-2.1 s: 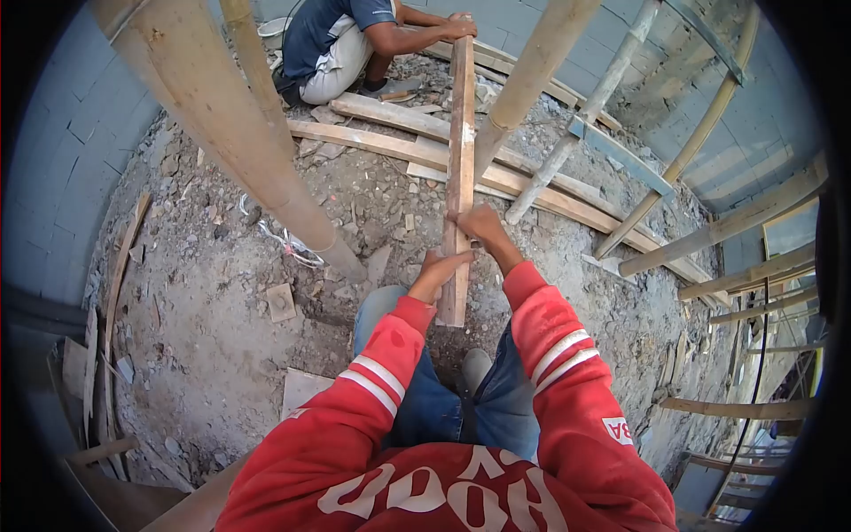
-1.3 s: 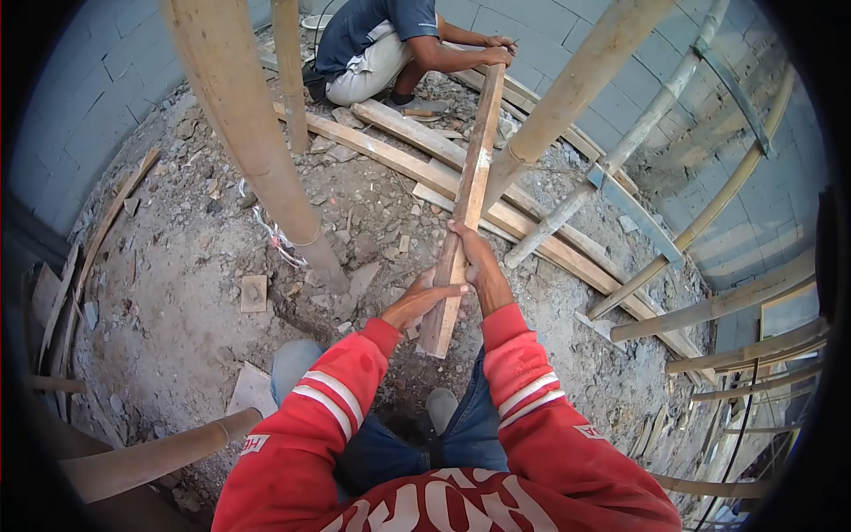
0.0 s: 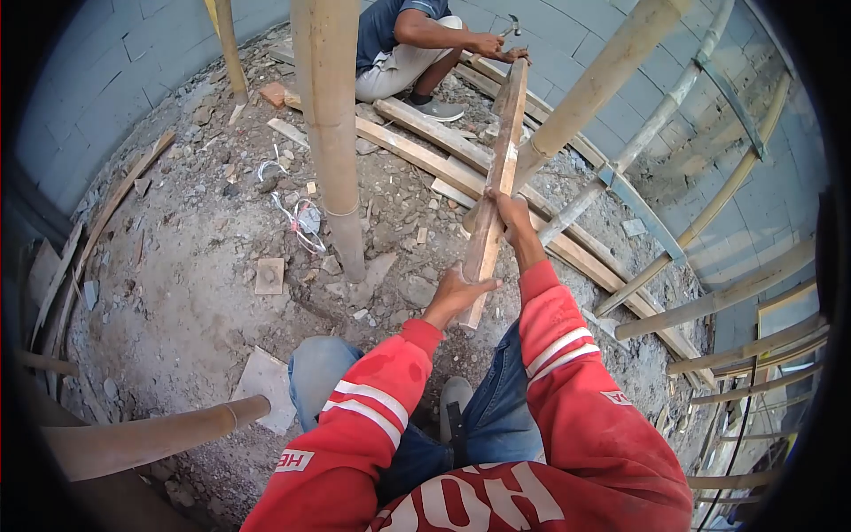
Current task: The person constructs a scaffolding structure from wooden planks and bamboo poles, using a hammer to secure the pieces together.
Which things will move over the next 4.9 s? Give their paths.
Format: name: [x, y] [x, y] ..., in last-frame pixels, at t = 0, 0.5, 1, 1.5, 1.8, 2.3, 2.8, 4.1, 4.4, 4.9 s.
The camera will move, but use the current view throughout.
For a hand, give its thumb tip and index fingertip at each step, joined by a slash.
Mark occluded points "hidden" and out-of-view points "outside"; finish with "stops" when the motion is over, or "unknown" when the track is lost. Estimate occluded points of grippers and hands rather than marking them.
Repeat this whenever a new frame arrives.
left hand: [494, 283]/[464, 265] [492, 290]/[463, 267] [490, 290]/[461, 267] [486, 291]/[461, 271] stops
right hand: [488, 190]/[489, 200] [479, 188]/[487, 201] [479, 187]/[488, 199] [478, 187]/[485, 199] [479, 187]/[491, 191] [477, 186]/[497, 180] stops

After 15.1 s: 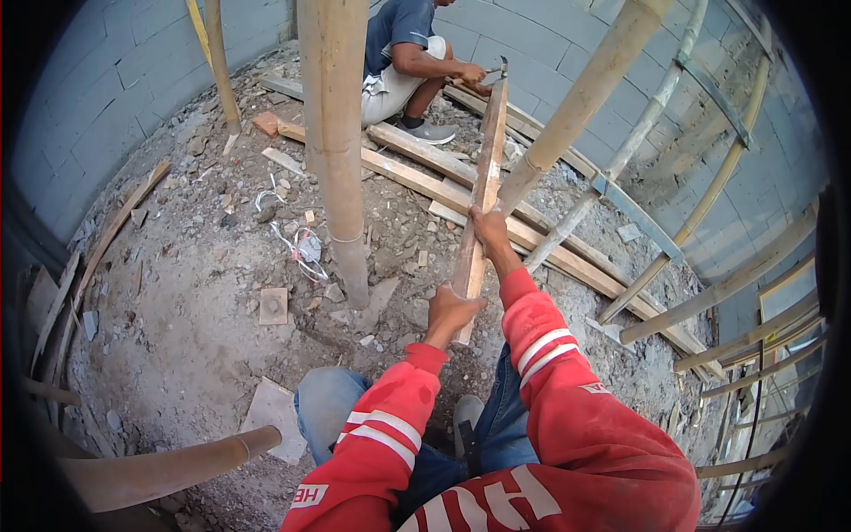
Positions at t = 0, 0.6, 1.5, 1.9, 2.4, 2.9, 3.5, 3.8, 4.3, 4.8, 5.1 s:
long wooden beam: [485, 188] [485, 187] [486, 188] [484, 189] [483, 190] [482, 190] [483, 189] [483, 190] [498, 165] [544, 80] outside
left hand: [484, 304]/[456, 292] [482, 303]/[456, 293] [474, 302]/[456, 289] [473, 302]/[457, 289] [480, 303]/[448, 288] [477, 302]/[449, 290] [480, 302]/[452, 290] [480, 302]/[446, 287] [474, 294]/[435, 265] [499, 262]/[460, 237] [638, 92]/[570, 48]
right hand: [471, 208]/[489, 203] [469, 207]/[492, 202] [469, 206]/[493, 203] [465, 210]/[491, 203] [463, 212]/[491, 205] [462, 214]/[489, 205] [462, 209]/[487, 204] [464, 209]/[487, 205] [475, 188]/[497, 181] [519, 108]/[549, 101] outside

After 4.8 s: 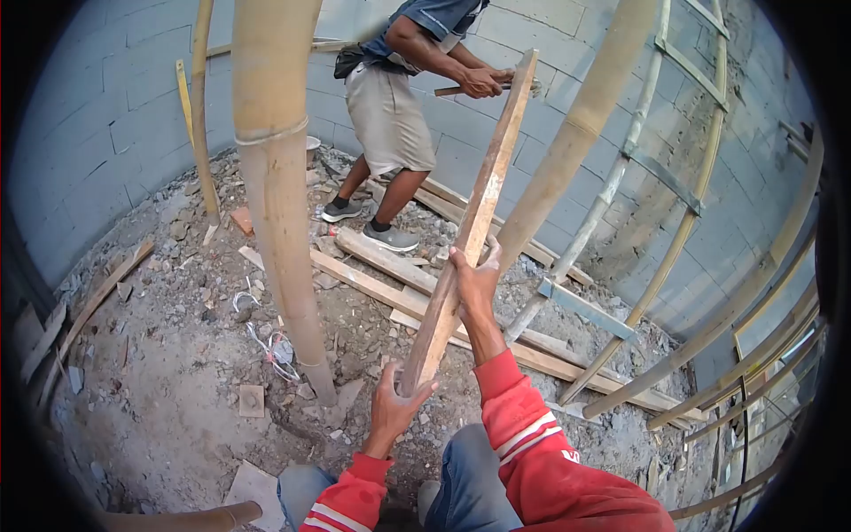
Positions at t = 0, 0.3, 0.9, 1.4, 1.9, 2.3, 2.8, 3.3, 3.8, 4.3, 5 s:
long wooden beam: [477, 219] [536, 82] hidden hidden hidden hidden hidden hidden hidden hidden hidden
left hand: [434, 386]/[403, 364] [518, 293]/[465, 251] unknown
right hand: [453, 249]/[485, 234] [513, 111]/[540, 109] unknown

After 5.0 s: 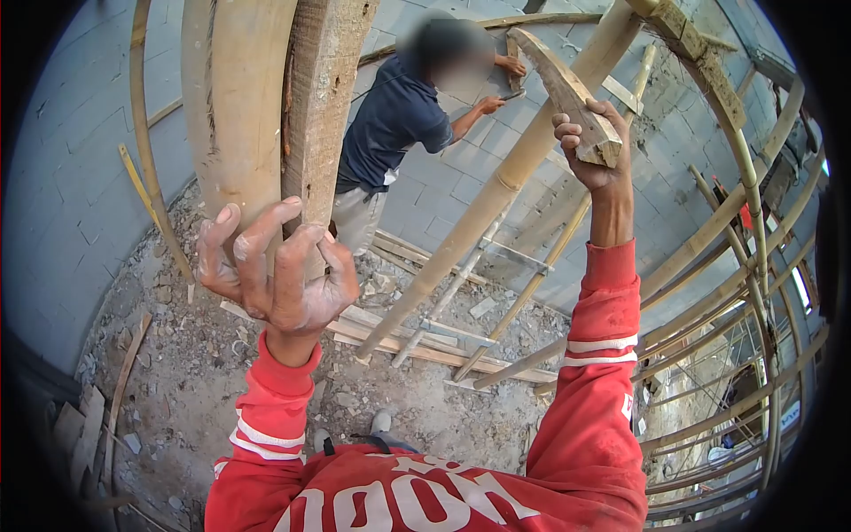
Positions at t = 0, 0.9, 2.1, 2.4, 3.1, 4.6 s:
left hand: [308, 237]/[317, 233] [311, 240]/[316, 238] [306, 247]/[310, 241] [415, 284]/[420, 275] [531, 125]/[514, 97] [567, 116]/[537, 77]

